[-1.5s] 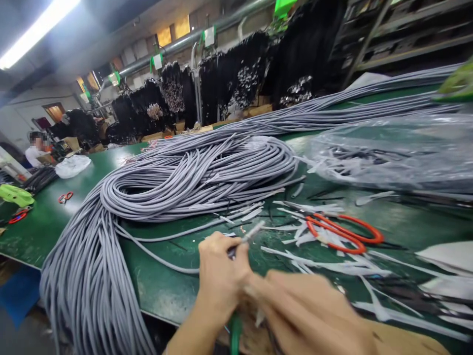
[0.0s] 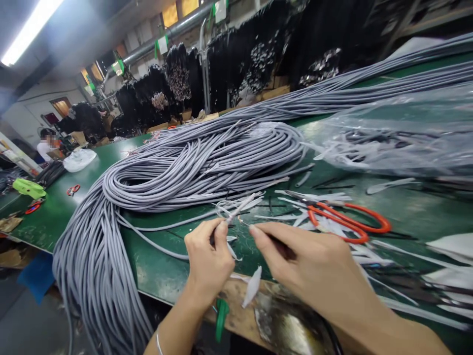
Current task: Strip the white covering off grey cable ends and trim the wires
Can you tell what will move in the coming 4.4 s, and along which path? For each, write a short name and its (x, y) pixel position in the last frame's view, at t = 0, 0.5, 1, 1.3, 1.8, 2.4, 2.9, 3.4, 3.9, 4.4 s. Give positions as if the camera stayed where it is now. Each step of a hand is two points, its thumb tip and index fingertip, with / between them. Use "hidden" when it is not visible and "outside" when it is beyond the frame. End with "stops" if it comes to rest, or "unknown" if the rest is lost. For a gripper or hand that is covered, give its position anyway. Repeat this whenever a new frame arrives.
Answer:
grey cable with white-wrapped end: (220, 229) (232, 234) (224, 231) (221, 232) (229, 233) (222, 224) (225, 229) (224, 229) (218, 226) (216, 226)
thin dark metal pick: (281, 247) (277, 242) hidden hidden hidden (273, 244) (273, 241) (272, 238) (268, 242) (264, 246)
left hand: (221, 224)/(233, 225) (238, 231)/(247, 228) (227, 227)/(235, 225) (222, 227)/(233, 223) (232, 231)/(244, 231) (222, 225)/(235, 238) (228, 227)/(240, 238) (228, 226)/(241, 231) (220, 223)/(235, 234) (218, 222)/(234, 234)
right hand: (259, 226)/(257, 243) (254, 224)/(252, 243) (236, 267)/(230, 279) (257, 222)/(254, 226) (251, 232)/(248, 244) (247, 225)/(246, 238) (241, 253)/(237, 265) (247, 223)/(248, 229) (264, 265)/(254, 275) (237, 231)/(238, 246)

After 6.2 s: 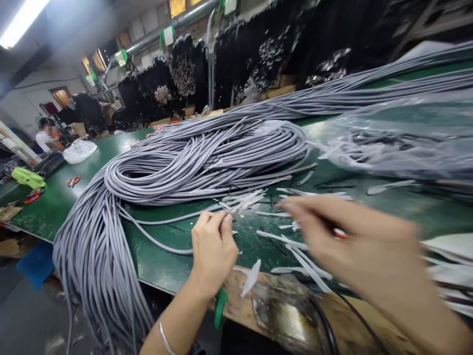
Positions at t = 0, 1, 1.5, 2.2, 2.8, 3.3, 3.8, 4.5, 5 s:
grey cable with white-wrapped end: (223, 215) (228, 221) (232, 222) (220, 220) (236, 218) (221, 230) (223, 215) (226, 214) (231, 217)
thin dark metal pick: hidden (284, 233) (280, 231) (274, 227) (269, 211) (272, 198) (273, 214) (274, 243) (279, 243)
left hand: (226, 216)/(234, 214) (230, 219)/(238, 218) (236, 222)/(245, 218) (230, 216)/(235, 213) (248, 219)/(242, 217) (215, 201)/(222, 220) (232, 216)/(228, 211) (216, 216)/(229, 230) (221, 219)/(234, 234)
right hand: (284, 226)/(277, 225) (254, 215)/(254, 235) (261, 215)/(255, 222) (240, 230)/(250, 228) (253, 211)/(253, 218) (255, 205)/(258, 214) unknown

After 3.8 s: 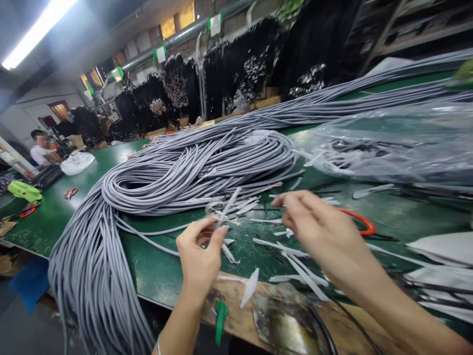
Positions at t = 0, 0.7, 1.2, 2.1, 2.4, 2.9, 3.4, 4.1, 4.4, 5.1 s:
grey cable with white-wrapped end: (218, 226) (221, 225) (225, 227) (227, 228) (226, 228) (234, 230) (245, 230) (232, 232) (231, 230) (225, 241)
thin dark metal pick: (264, 224) (266, 253) (271, 253) (271, 251) (270, 250) (271, 247) (301, 237) (266, 219) (269, 223) (275, 222)
left hand: (226, 227)/(223, 222) (211, 227)/(224, 241) (216, 230)/(229, 245) (221, 226)/(221, 226) (222, 225)/(221, 226) (232, 231)/(230, 229) (237, 239)/(257, 249) (232, 234)/(220, 254) (234, 233)/(224, 249) (248, 239)/(245, 254)

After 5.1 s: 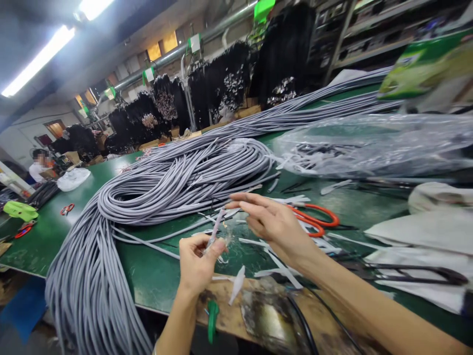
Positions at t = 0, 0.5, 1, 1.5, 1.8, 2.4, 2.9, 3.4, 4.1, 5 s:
grey cable with white-wrapped end: (211, 243) (218, 239) (206, 242) (221, 242) (220, 240) (214, 242) (216, 243) (222, 243) (215, 237) (211, 237)
thin dark metal pick: (248, 221) (249, 220) (266, 215) (261, 223) (258, 227) (253, 235) (269, 226) hidden hidden hidden
left hand: (228, 238)/(230, 253) (227, 239)/(229, 238) (180, 221)/(196, 226) (224, 241)/(233, 244) (222, 240)/(227, 244) (225, 243)/(215, 234) (226, 243)/(221, 239) (223, 248)/(218, 243) (220, 240)/(222, 236) (216, 239)/(206, 233)
right hand: (236, 208)/(228, 202) (226, 226)/(232, 229) (239, 220)/(242, 224) (241, 217)/(245, 205) (223, 233)/(228, 229) (222, 237)/(216, 227) (229, 226)/(239, 210) (242, 234)/(248, 234) (237, 231)/(231, 234) (225, 236)/(246, 242)

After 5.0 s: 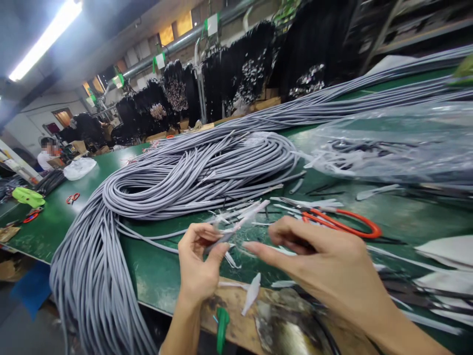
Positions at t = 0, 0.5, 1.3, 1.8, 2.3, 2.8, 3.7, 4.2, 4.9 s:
grey cable with white-wrapped end: (223, 240) (227, 248) (234, 245) (254, 238) (225, 226) (232, 231) (231, 238) (228, 248) (239, 239)
thin dark metal pick: hidden hidden (268, 262) (313, 322) (295, 259) (281, 261) (291, 264) (296, 266) hidden
left hand: (229, 242)/(218, 234) (226, 236)/(230, 243) (239, 250)/(221, 222) (240, 235)/(261, 225) (224, 228)/(231, 212) (233, 233)/(243, 216) (237, 229)/(245, 239) (220, 225)/(229, 240) (245, 238)/(244, 238)
right hand: (242, 241)/(267, 249) (243, 250)/(233, 264) (245, 238)/(237, 244) (259, 284)/(266, 313) (260, 233)/(267, 263) (247, 241)/(266, 275) (255, 292)/(248, 311) (255, 244)/(243, 253) (290, 222)/(282, 218)

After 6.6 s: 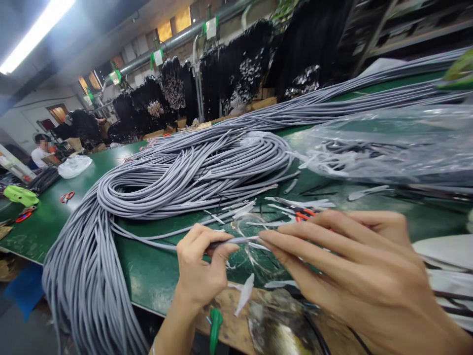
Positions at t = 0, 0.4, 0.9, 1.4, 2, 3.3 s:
grey cable with white-wrapped end: (235, 241) (224, 237) (225, 244) (231, 244) (232, 248) (236, 254)
thin dark metal pick: hidden (273, 236) (280, 253) hidden hidden (318, 234)
left hand: (231, 240)/(235, 243) (220, 234)/(225, 241) (233, 242)/(233, 242) (232, 242)/(233, 241) (238, 246)/(236, 244) (262, 255)/(270, 250)
right hand: (270, 231)/(264, 239) (240, 234)/(243, 242) (239, 238)/(242, 248) (262, 234)/(256, 243) (264, 235)/(254, 249) (276, 214)/(271, 222)

